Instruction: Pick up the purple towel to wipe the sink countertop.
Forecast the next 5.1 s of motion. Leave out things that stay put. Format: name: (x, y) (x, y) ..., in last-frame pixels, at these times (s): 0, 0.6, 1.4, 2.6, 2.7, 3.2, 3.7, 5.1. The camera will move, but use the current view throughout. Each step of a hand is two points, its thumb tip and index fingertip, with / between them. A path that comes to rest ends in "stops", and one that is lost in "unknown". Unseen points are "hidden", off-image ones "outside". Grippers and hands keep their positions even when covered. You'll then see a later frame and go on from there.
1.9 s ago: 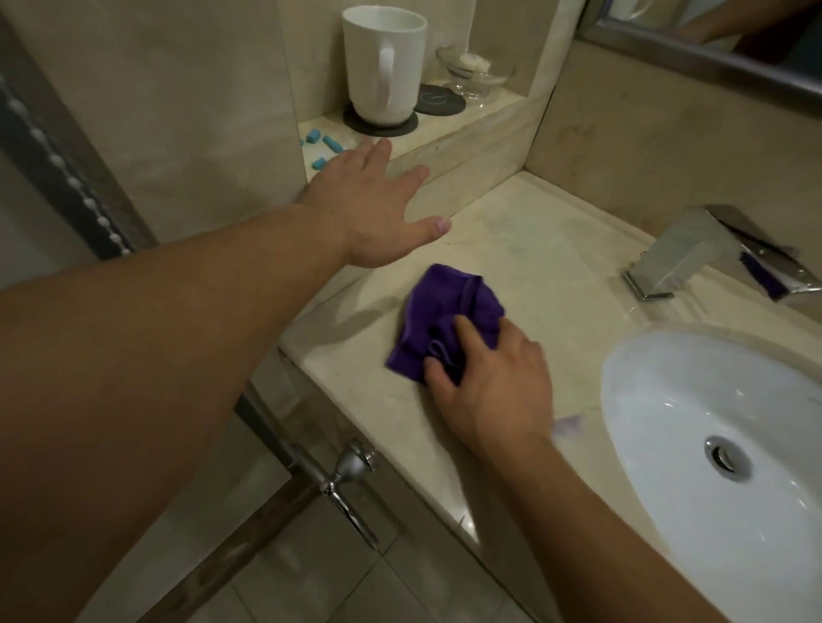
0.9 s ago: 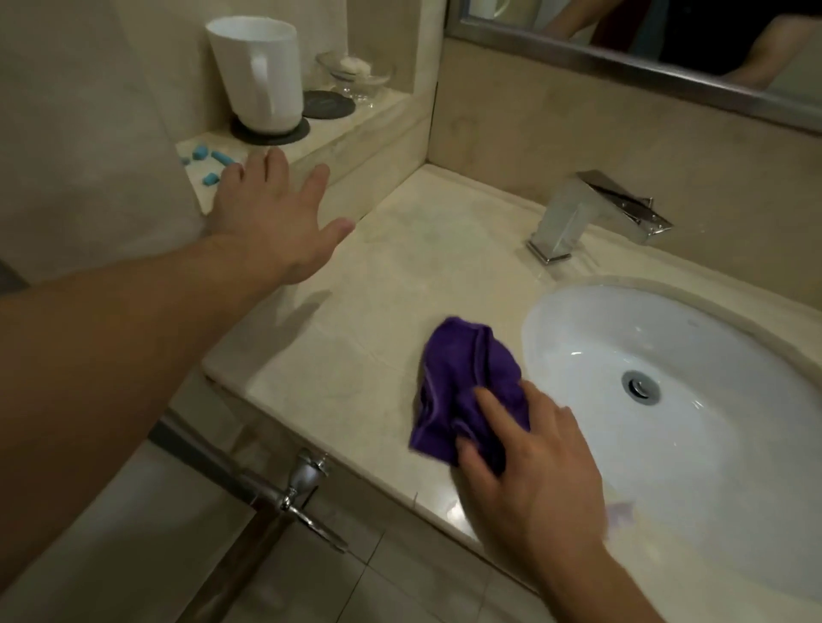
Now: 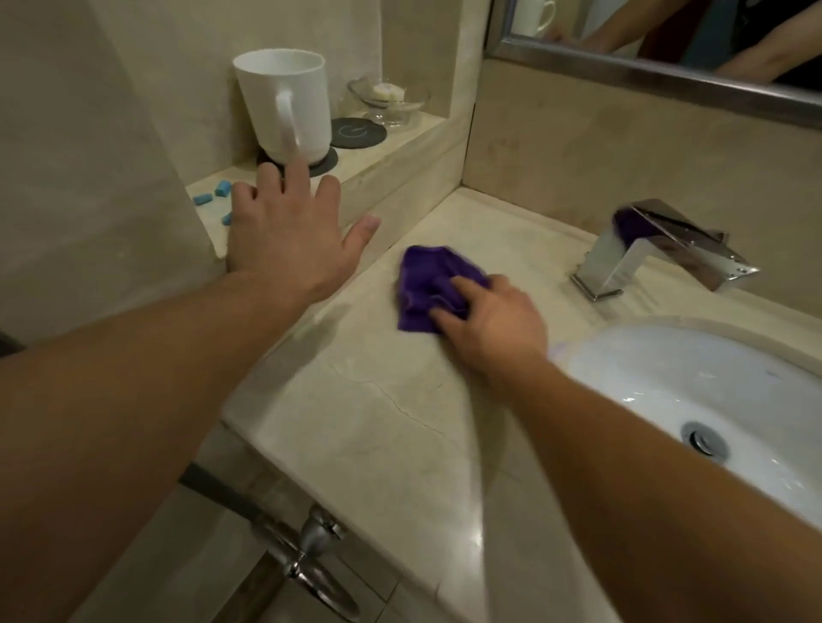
purple towel: (434, 288) (380, 299) (565, 299) (821, 412) outside outside outside outside
left hand: (373, 209)/(319, 189) (381, 221)/(322, 179) (381, 227)/(322, 181) (686, 374)/(728, 358) (726, 374)/(768, 356) (774, 303)/(786, 273) outside (728, 382)/(697, 346)
right hand: (437, 307)/(455, 286) (378, 323)/(393, 297) (572, 319)/(585, 302) outside outside outside outside outside

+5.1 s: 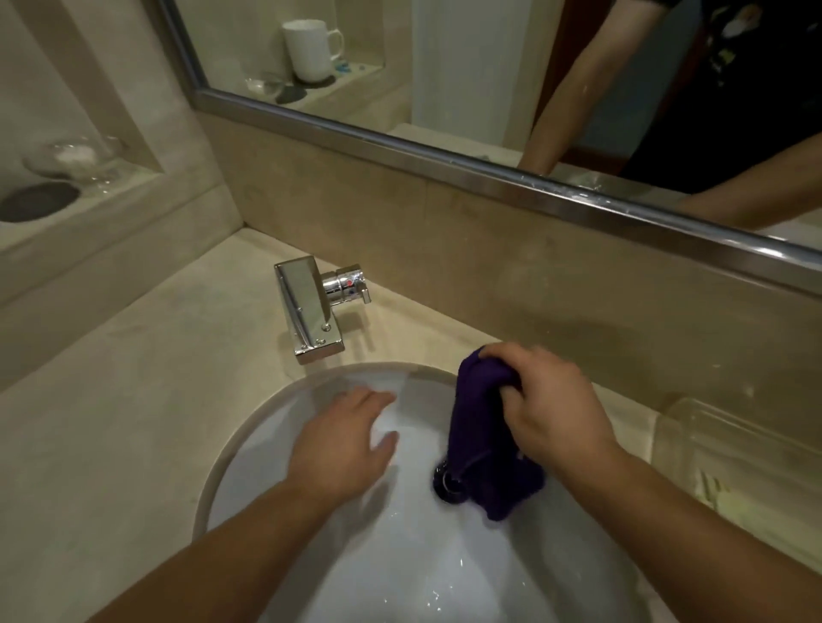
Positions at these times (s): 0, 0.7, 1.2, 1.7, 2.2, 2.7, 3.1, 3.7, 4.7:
purple towel: (488, 437) (528, 399) (443, 378) (345, 377) (281, 404) (351, 406) (468, 423) (472, 347) (337, 375)
left hand: (399, 435)/(397, 394) (336, 398)/(328, 368) (268, 374)/(265, 346) (252, 383)/(261, 351) (232, 377)/(249, 357) (254, 393)/(243, 354) (256, 389)/(246, 359) (255, 390)/(244, 361) (247, 386)/(245, 359)
right hand: (509, 382)/(475, 351) (505, 413)/(559, 374) (416, 372)/(445, 335) (318, 375)/(348, 340) (242, 442)/(257, 390) (354, 387)/(358, 347) (495, 383)/(512, 375) (493, 373)/(508, 344) (299, 406)/(304, 368)

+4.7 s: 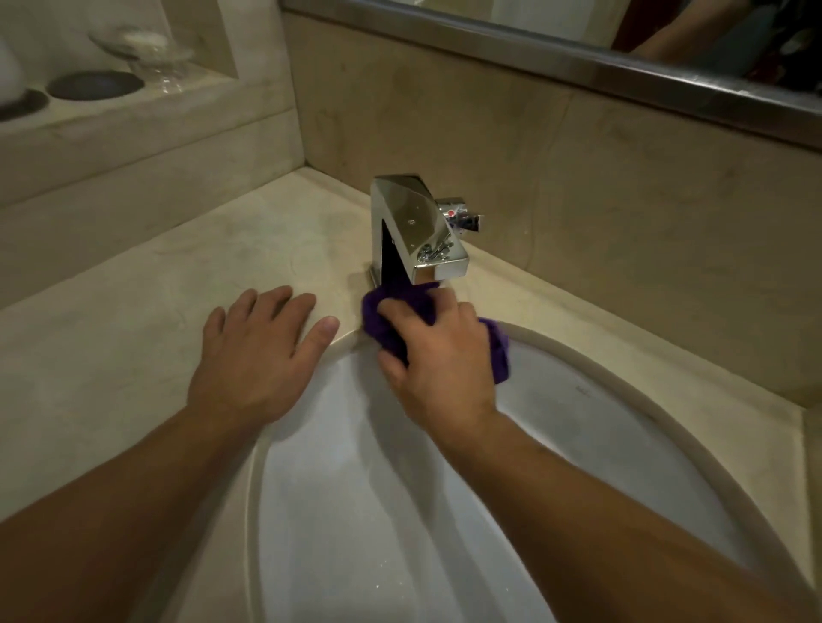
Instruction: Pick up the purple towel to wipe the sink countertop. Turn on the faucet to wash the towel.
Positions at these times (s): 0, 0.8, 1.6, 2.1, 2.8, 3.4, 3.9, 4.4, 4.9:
purple towel: (424, 321) (604, 393) (679, 384) (437, 321) (407, 465) (424, 449) (422, 445) (430, 451) (438, 443)
left hand: (325, 316)/(310, 295) (312, 306)/(302, 319) (327, 314)/(299, 308) (314, 307)/(304, 315) (372, 390)/(364, 347) (383, 396)/(387, 373) (384, 399)/(388, 393) (421, 453)/(410, 439) (418, 405)/(417, 397)
right hand: (376, 351)/(384, 309) (629, 354)/(626, 326) (627, 370)/(658, 339) (378, 328)/(391, 311) (429, 373)/(421, 416) (526, 332)/(521, 333) (472, 201)/(476, 227) (481, 416)/(478, 409) (486, 384)/(470, 373)

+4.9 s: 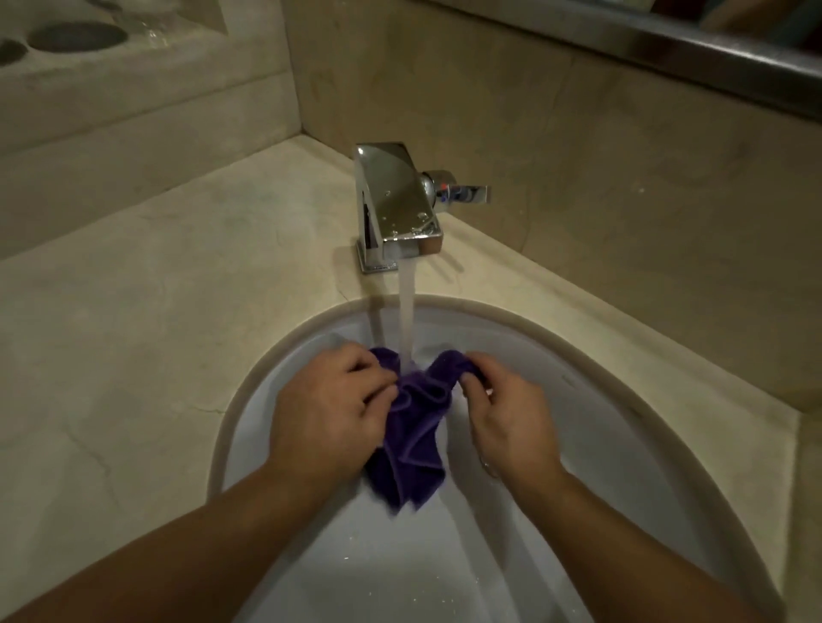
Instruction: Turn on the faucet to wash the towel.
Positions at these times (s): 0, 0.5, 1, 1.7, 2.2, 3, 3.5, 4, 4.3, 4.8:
purple towel: (414, 424) (433, 403) (408, 399) (423, 427) (428, 423) (428, 406) (416, 377) (417, 380) (415, 403) (417, 459)
left hand: (394, 385)/(395, 377) (385, 395)/(384, 366) (378, 353)/(383, 337) (408, 378)/(393, 402) (418, 360)/(401, 391) (391, 390)/(381, 378) (416, 370)/(406, 384) (389, 368)/(399, 376) (371, 385)/(375, 385) (403, 380)/(393, 388)
right hand: (467, 368)/(452, 356) (451, 402)/(471, 362) (428, 387)/(419, 373) (415, 388)/(417, 397) (417, 384)/(420, 391) (459, 377)/(462, 369) (427, 358)/(411, 355) (421, 350)/(408, 344) (444, 372)/(432, 379) (411, 390)/(411, 386)

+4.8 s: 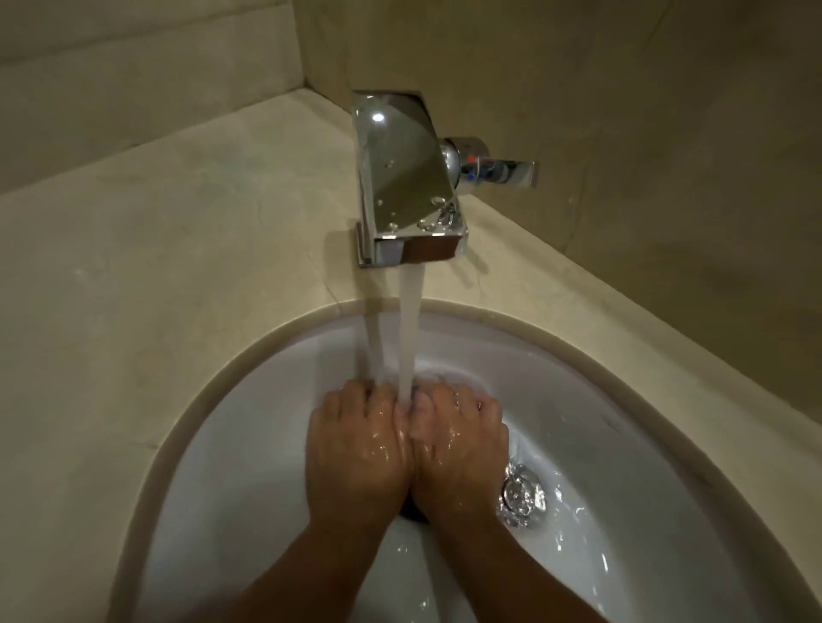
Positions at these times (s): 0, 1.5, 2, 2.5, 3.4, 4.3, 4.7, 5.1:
purple towel: (412, 495) (423, 402) (423, 420) (416, 416) (427, 430) (414, 472) (401, 442) (401, 493)
left hand: (402, 399)/(391, 403) (408, 386)/(393, 398) (407, 367)/(401, 370) (396, 414)/(392, 400) (407, 388)/(388, 406) (405, 388)/(399, 406) (383, 371)/(379, 386) (400, 395)/(384, 409)
right hand: (411, 409)/(412, 400) (431, 387)/(430, 383) (440, 371)/(425, 364) (425, 408)/(442, 365) (458, 356)/(436, 392) (428, 369)/(417, 396) (429, 381)/(428, 392) (419, 399)/(413, 399)

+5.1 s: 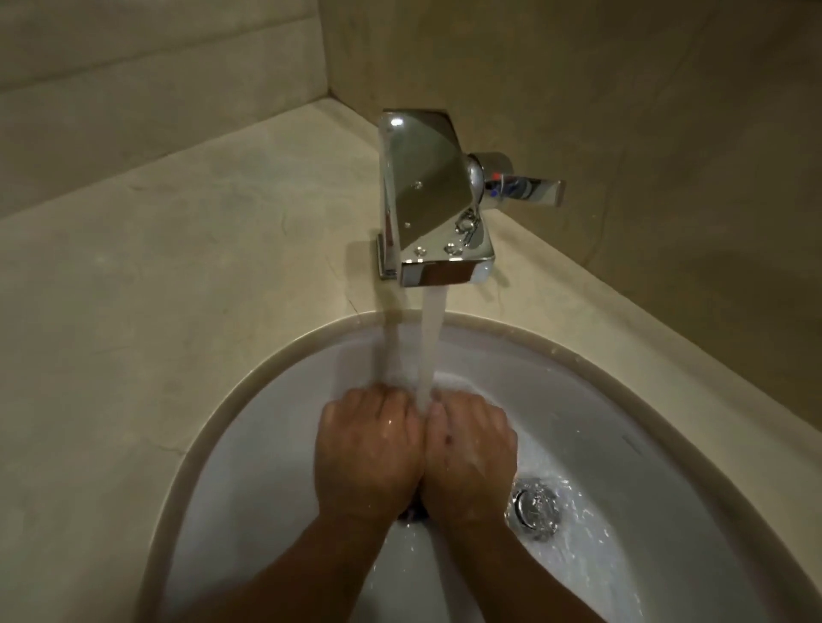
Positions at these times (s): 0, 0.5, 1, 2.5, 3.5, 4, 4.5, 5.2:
purple towel: (416, 504) (428, 490) (435, 440) (433, 427) (429, 433) (425, 486) (427, 505) (429, 483)
left hand: (417, 406)/(401, 419) (434, 384)/(415, 399) (418, 417)/(411, 419) (424, 422)/(415, 421) (424, 431)/(404, 436) (434, 416)/(414, 424) (449, 399)/(433, 421) (419, 429)/(414, 423)
right hand: (435, 409)/(429, 409) (449, 385)/(435, 405) (440, 417)/(448, 386) (449, 412)/(444, 406) (475, 384)/(470, 398) (447, 409)/(444, 411) (460, 390)/(442, 407) (454, 434)/(449, 409)

